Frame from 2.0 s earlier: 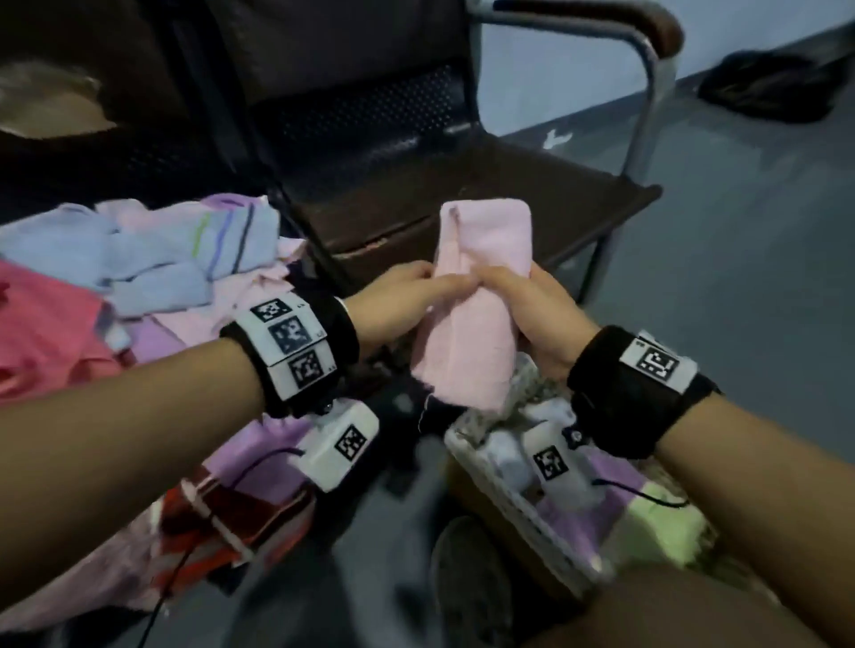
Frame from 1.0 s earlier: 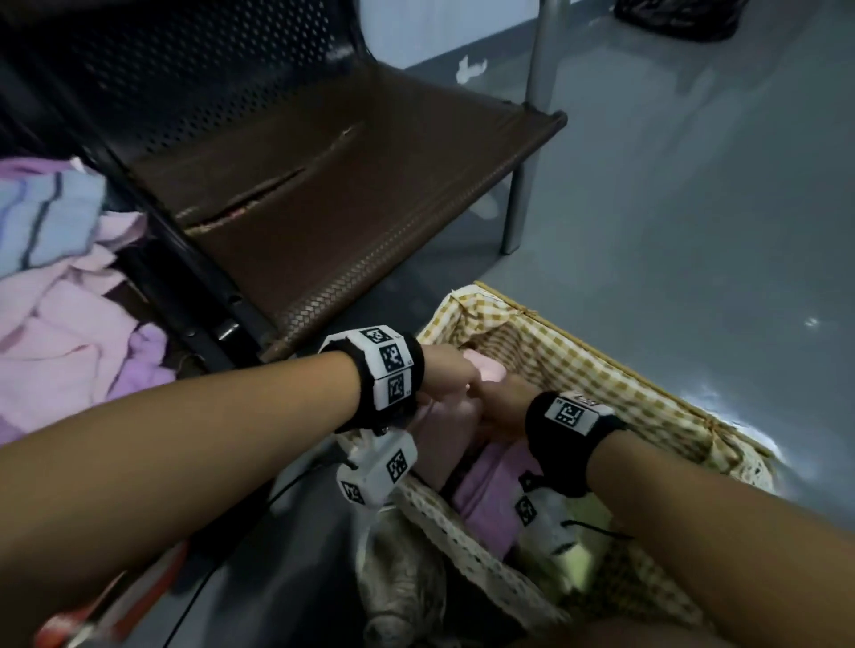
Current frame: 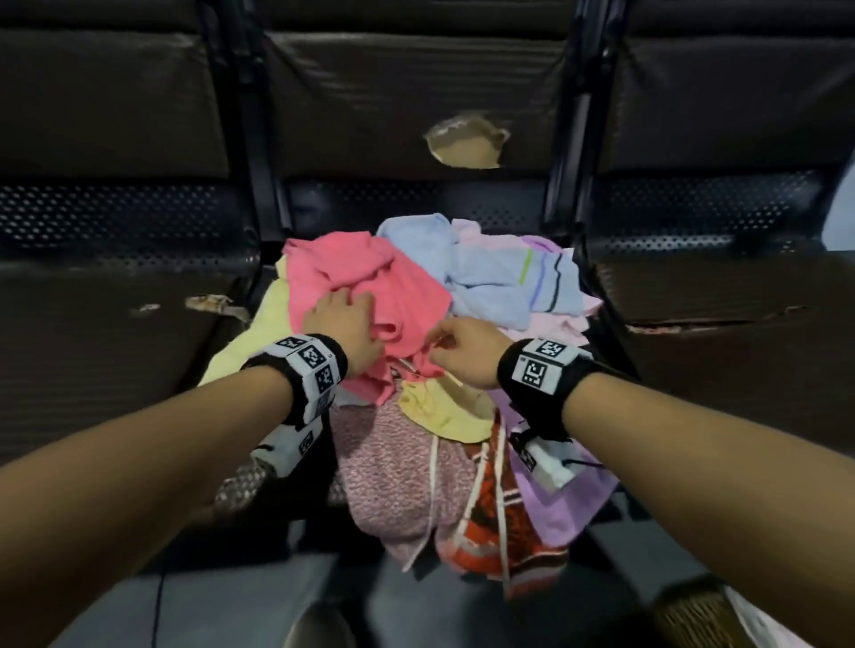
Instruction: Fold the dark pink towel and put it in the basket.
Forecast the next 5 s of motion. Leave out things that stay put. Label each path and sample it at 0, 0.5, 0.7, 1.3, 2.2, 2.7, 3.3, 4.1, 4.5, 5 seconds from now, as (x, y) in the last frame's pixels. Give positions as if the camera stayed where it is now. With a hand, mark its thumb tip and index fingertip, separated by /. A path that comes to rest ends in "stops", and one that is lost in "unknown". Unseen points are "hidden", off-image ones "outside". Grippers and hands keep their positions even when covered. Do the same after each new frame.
dark pink towel: (374, 301) (382, 313) (409, 304) (540, 337) (463, 382) (484, 348) (496, 365) (481, 354) (469, 364) (486, 350)
left hand: (381, 339)/(368, 309) (406, 250)/(396, 291) (413, 291)/(388, 239) (557, 239)/(581, 222) (439, 294)/(423, 294) (376, 224)/(391, 246) (447, 247)/(454, 256) (392, 216)/(413, 229) (357, 215)/(374, 238) (308, 232)/(353, 233)
right hand: (431, 356)/(424, 346) (433, 324)/(412, 325) (448, 280)/(455, 287) (551, 281)/(534, 288) (570, 290)/(544, 292) (602, 272)/(590, 270) (534, 298)/(532, 268) (510, 308)/(531, 331) (532, 396)/(572, 400) (599, 327)/(617, 340)

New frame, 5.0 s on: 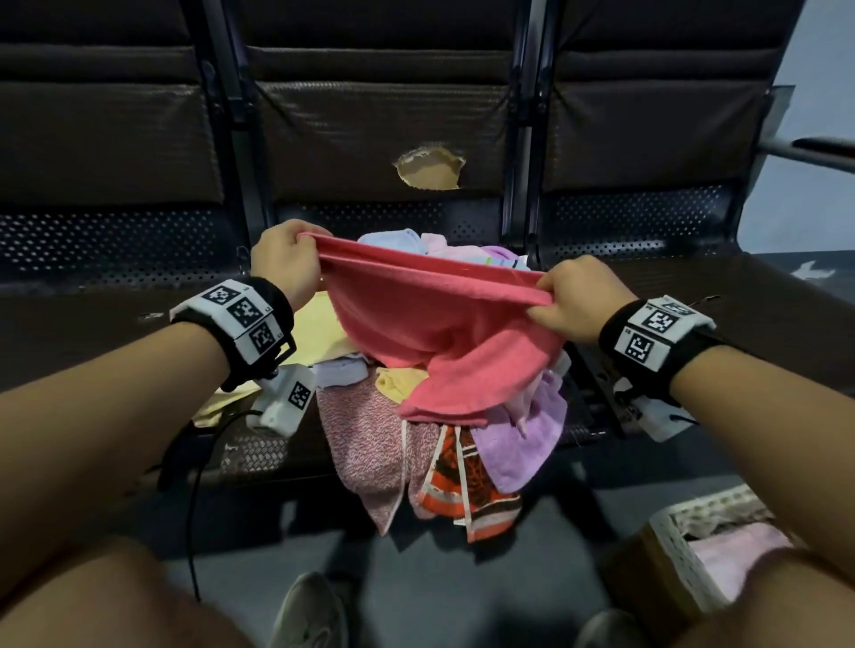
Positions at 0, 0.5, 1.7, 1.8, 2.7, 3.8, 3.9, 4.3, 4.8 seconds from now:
dark pink towel: (441, 327) (426, 302) (450, 261) (448, 254) (484, 143) (447, 316) (445, 314) (444, 317) (450, 332)
left hand: (297, 240)/(332, 240) (295, 185)/(319, 212) (501, 150)/(507, 166) (493, 161)/(503, 178) (415, 92)/(431, 74) (408, 281)/(407, 296) (403, 281)/(403, 298) (415, 367)/(427, 333) (412, 324)/(404, 332)
right hand: (528, 306)/(543, 315) (548, 245)/(560, 249) (474, 119)/(468, 142) (486, 168)/(478, 170) (537, 106)/(526, 100) (483, 295)/(483, 283) (479, 290)/(482, 276) (466, 376)/(463, 332) (491, 321)/(499, 334)

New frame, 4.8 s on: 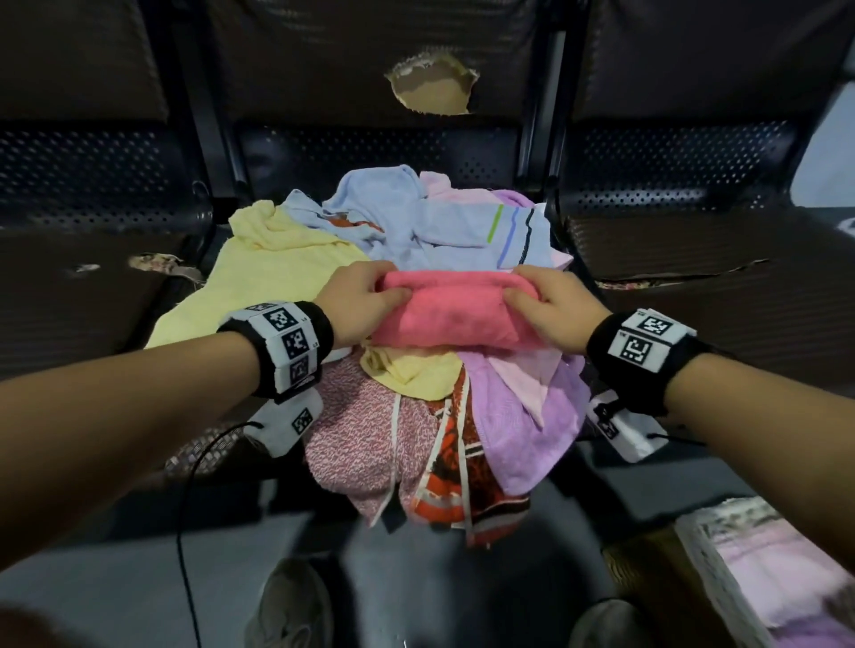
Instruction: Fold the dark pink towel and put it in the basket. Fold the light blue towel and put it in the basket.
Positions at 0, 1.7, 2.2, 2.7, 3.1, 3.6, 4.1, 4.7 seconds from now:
dark pink towel: (457, 310) outside outside outside outside hidden hidden hidden
light blue striped towel: (434, 227) (434, 227) (434, 227) (434, 227) (434, 227) (434, 227) (423, 232) (497, 292)
left hand: (407, 290)/(396, 301) outside unknown
right hand: (506, 290)/(515, 305) outside outside outside (829, 429)/(844, 451) (470, 316)/(470, 313) (469, 255)/(471, 262) (541, 280)/(548, 268)

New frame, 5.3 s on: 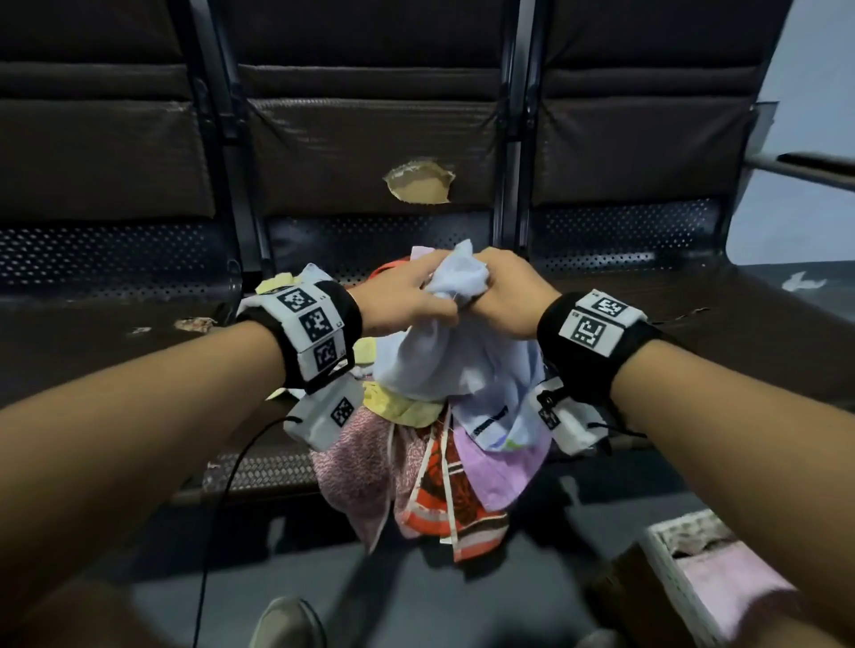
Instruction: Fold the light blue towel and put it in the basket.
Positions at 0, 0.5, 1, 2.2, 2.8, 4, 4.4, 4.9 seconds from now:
light blue striped towel: (457, 354) (457, 355) (440, 350) (453, 346) (445, 334) (446, 321) (452, 333) (442, 320)
left hand: (456, 317)/(464, 274) (431, 327)/(414, 323) (395, 268)/(399, 292) (431, 246)/(438, 267) (370, 251)/(381, 257) (357, 228)/(361, 261) (357, 278)/(365, 278) (334, 257)/(347, 263)
right hand: (459, 299)/(455, 296) (494, 292)/(509, 304) (458, 307)/(462, 297) (454, 295)/(472, 308) (497, 339)/(512, 354) (516, 325)/(535, 337) (529, 320)/(531, 325) (567, 304)/(538, 296)

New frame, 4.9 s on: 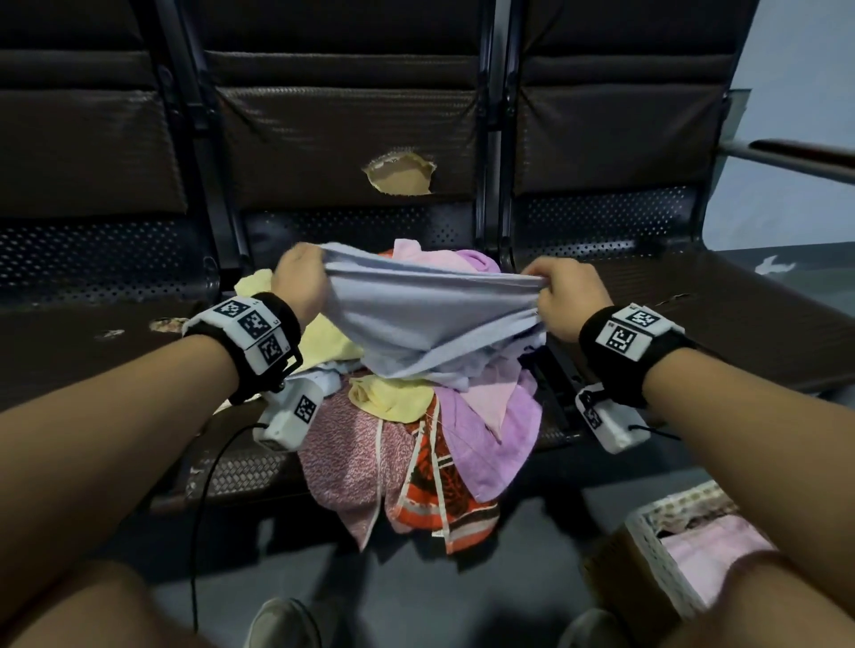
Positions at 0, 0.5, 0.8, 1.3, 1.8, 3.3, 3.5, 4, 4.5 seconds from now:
light blue striped towel: (427, 314) (457, 286) (429, 269) (434, 312) (453, 322) (422, 340) (422, 346) (421, 337) (425, 359)
left hand: (315, 252)/(328, 258) (351, 213)/(337, 198) (331, 116)/(336, 147) (465, 195)/(476, 208) (426, 199)/(423, 195) (385, 293)/(385, 304) (381, 290)/(374, 291) (376, 366)/(387, 346) (377, 328)/(367, 335)
right hand: (552, 294)/(523, 287) (536, 189)/(565, 216) (517, 162)/(524, 203) (460, 202)/(461, 205) (463, 223)/(476, 232) (454, 301)/(463, 314) (454, 305)/(460, 299) (466, 372)/(451, 343) (469, 342)/(475, 355)

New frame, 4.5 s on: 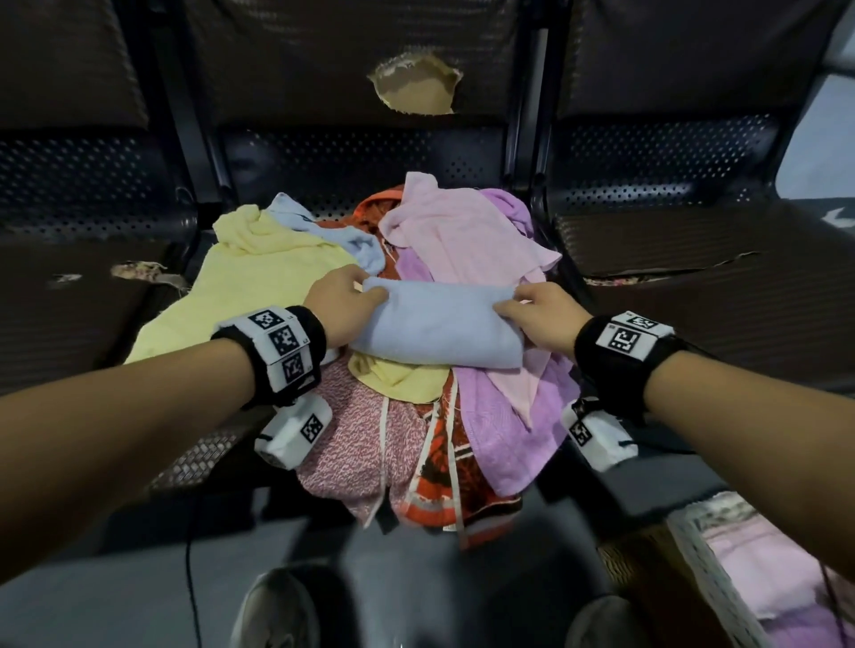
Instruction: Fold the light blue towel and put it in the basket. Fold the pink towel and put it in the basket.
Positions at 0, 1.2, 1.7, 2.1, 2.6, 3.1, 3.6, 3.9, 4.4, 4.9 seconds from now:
light blue striped towel: (441, 323) (728, 319) (822, 586) (748, 570) (753, 557) stops
light pink towel: (465, 240) (465, 240) (465, 240) (465, 240) (465, 240) (465, 240) (463, 244) (443, 264) (420, 285) (413, 302)
left hand: (384, 284)/(371, 292) (751, 311)/(737, 319) (828, 565)/(788, 544) unknown
right hand: (496, 305)/(502, 321) (740, 324)/(720, 281) (847, 581)/(822, 578) (763, 544)/(756, 572) (792, 418)/(802, 437) (459, 320)/(468, 321) (464, 275)/(467, 280) (434, 246)/(430, 243) (495, 245)/(491, 259) (462, 260)/(471, 246)

